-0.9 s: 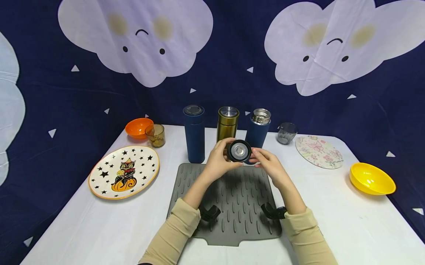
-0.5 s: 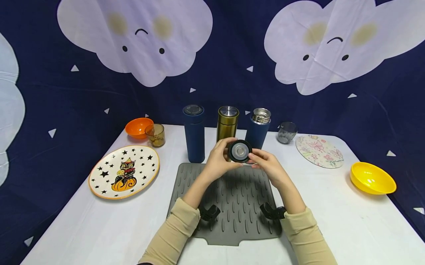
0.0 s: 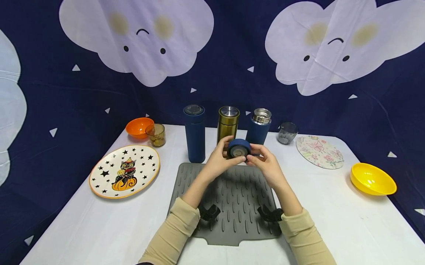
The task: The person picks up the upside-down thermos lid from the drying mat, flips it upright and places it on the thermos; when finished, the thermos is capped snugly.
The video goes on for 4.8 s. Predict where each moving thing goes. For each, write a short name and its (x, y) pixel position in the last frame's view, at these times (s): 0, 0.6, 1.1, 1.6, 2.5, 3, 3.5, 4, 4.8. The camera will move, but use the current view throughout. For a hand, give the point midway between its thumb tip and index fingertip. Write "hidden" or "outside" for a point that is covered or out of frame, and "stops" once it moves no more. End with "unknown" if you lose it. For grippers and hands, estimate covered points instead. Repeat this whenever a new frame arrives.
blue thermos lid with silver top: (238, 149) (237, 148) (239, 142) (261, 109) (263, 110) (263, 113) stops
left hand: (239, 147) (238, 147) (243, 141) (262, 107) stops
right hand: (249, 151) (246, 155) (259, 142) (264, 128) stops

